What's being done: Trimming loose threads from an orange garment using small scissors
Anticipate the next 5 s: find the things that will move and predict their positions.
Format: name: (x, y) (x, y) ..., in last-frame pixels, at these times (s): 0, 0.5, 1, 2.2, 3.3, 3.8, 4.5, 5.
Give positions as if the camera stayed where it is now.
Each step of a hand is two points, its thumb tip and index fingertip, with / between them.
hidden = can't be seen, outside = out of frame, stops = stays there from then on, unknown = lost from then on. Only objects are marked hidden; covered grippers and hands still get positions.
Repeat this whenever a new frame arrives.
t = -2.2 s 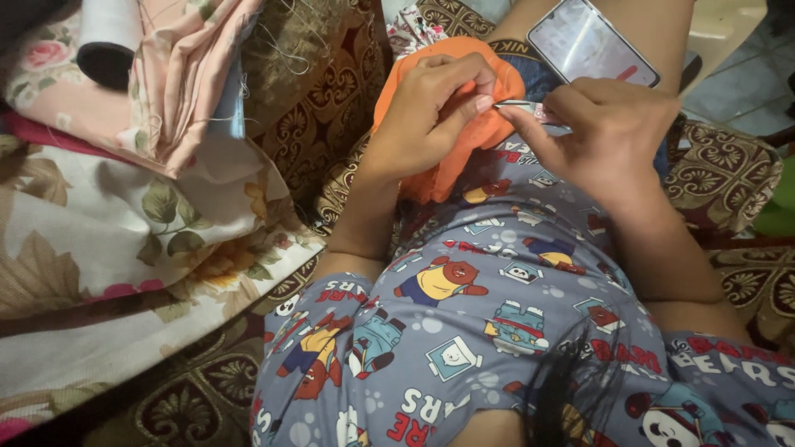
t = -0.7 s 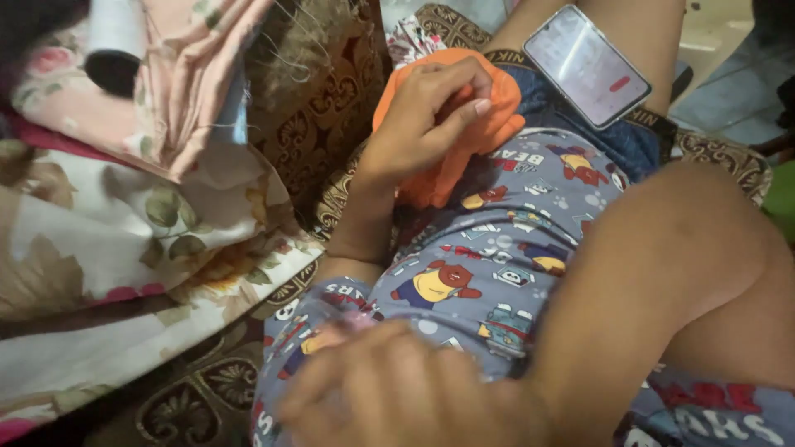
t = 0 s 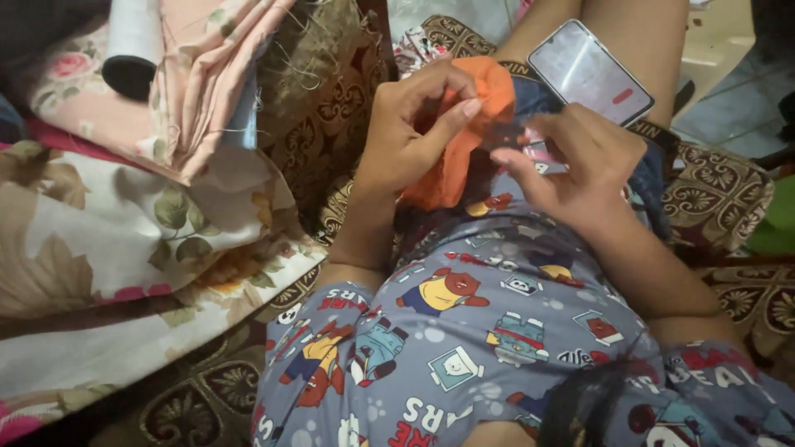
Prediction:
orange garment: (465, 142) (466, 143) (467, 144) (470, 146) (481, 144) (468, 134) (497, 126) (490, 119)
small pink-handled thread scissors: (524, 137) (523, 122) (523, 126) (526, 128) (563, 86) (541, 121) (568, 98) (546, 113)
left hand: (474, 97)/(468, 110) (478, 99)/(474, 108) (479, 106)/(472, 113) (485, 104)/(475, 116) (493, 108)/(506, 99) (474, 67)/(489, 47) (496, 94)/(513, 99) (506, 106)/(491, 94)
right hand: (493, 151)/(530, 136) (499, 124)/(534, 123) (494, 124)/(538, 130) (496, 126)/(540, 130) (517, 95)/(546, 123) (496, 115)/(522, 138) (530, 87)/(555, 117) (520, 95)/(530, 112)

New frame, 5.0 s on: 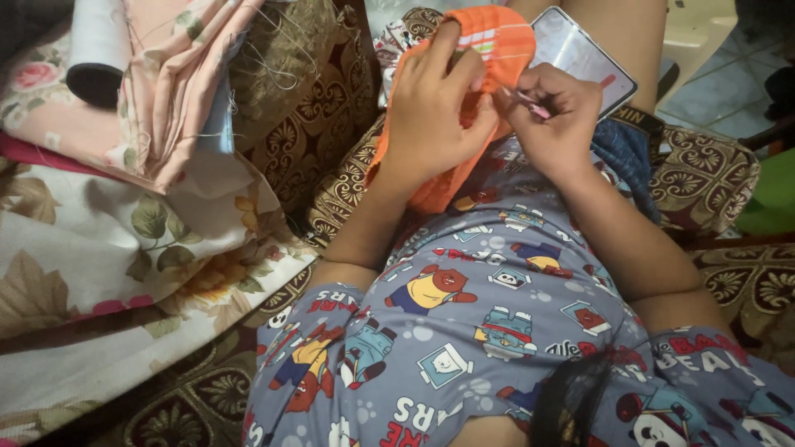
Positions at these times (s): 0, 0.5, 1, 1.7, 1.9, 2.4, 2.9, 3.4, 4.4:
orange garment: (472, 112) (469, 119) (457, 124) (449, 118) (451, 119) (455, 125) (457, 129) (453, 116) (457, 126)
small pink-handled thread scissors: (528, 103) (531, 90) (512, 108) (505, 105) (506, 105) (505, 107) (507, 115) (521, 101) (525, 106)
left hand: (486, 98)/(471, 87) (477, 85)/(469, 91) (465, 83)/(458, 85) (451, 82)/(445, 84) (453, 85)/(447, 87) (458, 92)/(451, 92) (455, 100)/(454, 99) (455, 85)/(450, 86) (460, 101)/(453, 105)
right hand: (501, 86)/(512, 103) (504, 77)/(514, 95) (484, 118)/(510, 108) (477, 104)/(515, 105) (476, 103)/(519, 109) (478, 104)/(527, 120) (477, 108)/(530, 128) (480, 117)/(511, 114) (486, 96)/(504, 107)

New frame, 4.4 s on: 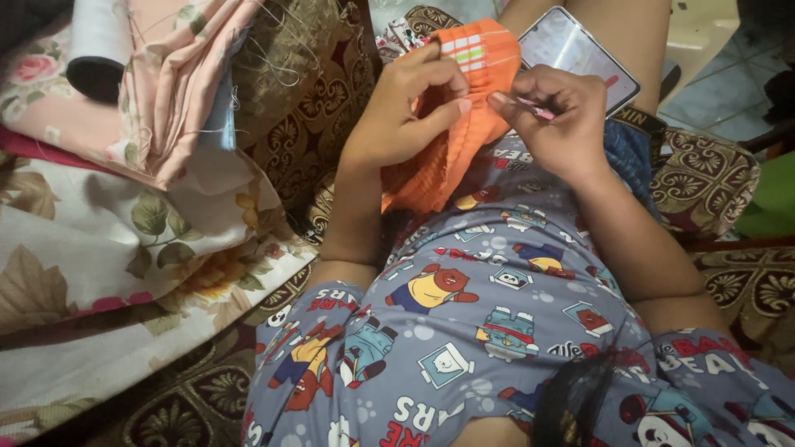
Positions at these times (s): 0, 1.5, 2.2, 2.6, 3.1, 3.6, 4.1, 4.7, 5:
small pink-handled thread scissors: (529, 107) (515, 107) (512, 111) (526, 106) (518, 121) (525, 97) (518, 108) (528, 98) (532, 90)
left hand: (466, 101)/(458, 105) (461, 90)/(455, 100) (464, 95)/(456, 107) (462, 90)/(457, 98) (490, 118)/(457, 110) (479, 113)/(468, 103) (485, 112)/(481, 74) (486, 89)/(473, 99) (473, 88)/(459, 96)
right hand: (491, 97)/(509, 108) (491, 104)/(535, 115) (481, 106)/(545, 135) (487, 122)/(511, 111) (484, 114)/(500, 113) (483, 97)/(496, 118) (490, 94)/(496, 102) (491, 92)/(502, 103) (517, 87)/(522, 97)

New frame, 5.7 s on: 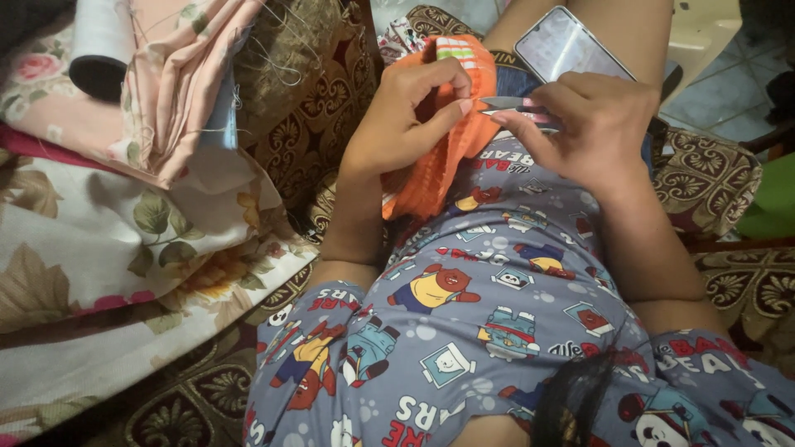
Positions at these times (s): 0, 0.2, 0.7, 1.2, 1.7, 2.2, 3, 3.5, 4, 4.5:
left hand: (467, 98)/(458, 108) (469, 101)/(462, 109) (471, 108)/(465, 112) (472, 101)/(464, 107) (473, 101)/(465, 107) (474, 104)/(468, 112) (469, 95)/(464, 106) (486, 103)/(477, 110) (470, 97)/(466, 92) (487, 86)/(474, 91)
right hand: (493, 111)/(537, 113) (491, 112)/(540, 116) (490, 113)/(544, 123) (490, 109)/(545, 124) (502, 108)/(557, 121) (501, 110)/(550, 123) (494, 107)/(534, 117) (481, 114)/(496, 114) (484, 102)/(495, 102) (481, 101)/(506, 111)

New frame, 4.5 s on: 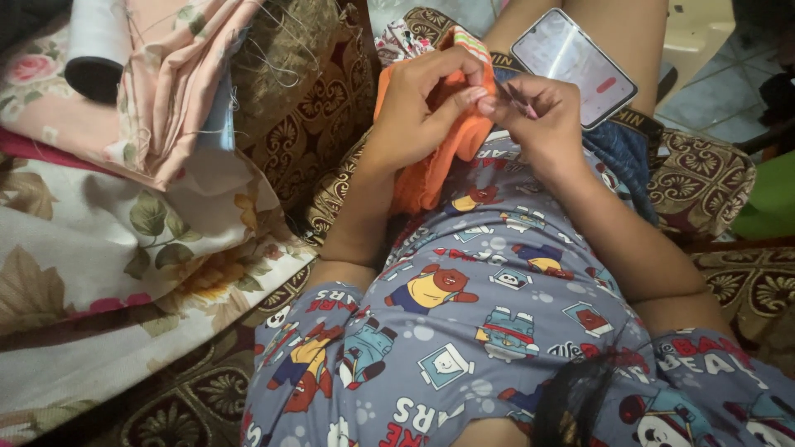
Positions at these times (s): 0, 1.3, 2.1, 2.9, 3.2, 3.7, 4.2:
orange garment: (453, 133) (475, 114) (472, 121) (467, 116) (467, 118) (469, 124) (468, 128)
small pink-handled thread scissors: (522, 101) (571, 90) (566, 86) (518, 158) (515, 125) (519, 117) (520, 118)
left hand: (483, 88)/(470, 93) (478, 97)/(484, 91) (478, 99)/(467, 102) (463, 93)/(450, 100) (468, 97)/(454, 106) (472, 102)/(458, 111) (471, 107)/(462, 113)
right hand: (477, 103)/(502, 114) (498, 80)/(550, 103) (497, 99)/(554, 103) (516, 175)/(488, 148) (494, 143)/(501, 114) (497, 121)/(530, 114) (494, 125)/(531, 116)

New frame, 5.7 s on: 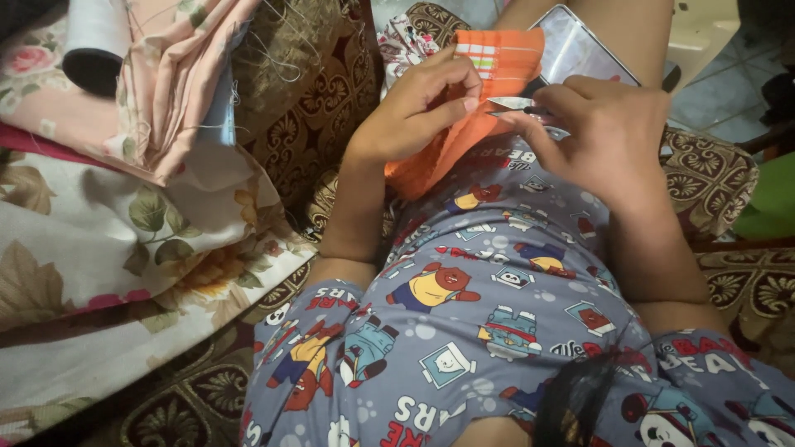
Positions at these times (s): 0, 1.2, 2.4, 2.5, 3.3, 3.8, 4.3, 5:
small pink-handled thread scissors: (527, 108) (522, 116) (538, 91) (544, 85) (531, 99) (542, 103) (510, 135) (520, 105)
left hand: (478, 97)/(461, 108) (481, 107)/(470, 116) (480, 103)/(469, 110) (482, 104)/(471, 110) (500, 114)/(474, 94) (480, 106)/(471, 106) (474, 93)/(462, 98) (466, 88)/(460, 93)
right hand: (506, 108)/(543, 112) (501, 110)/(530, 115) (487, 107)/(525, 120) (489, 102)/(520, 115) (488, 100)/(524, 123) (492, 99)/(520, 109) (488, 125)/(494, 129) (496, 108)/(525, 107)

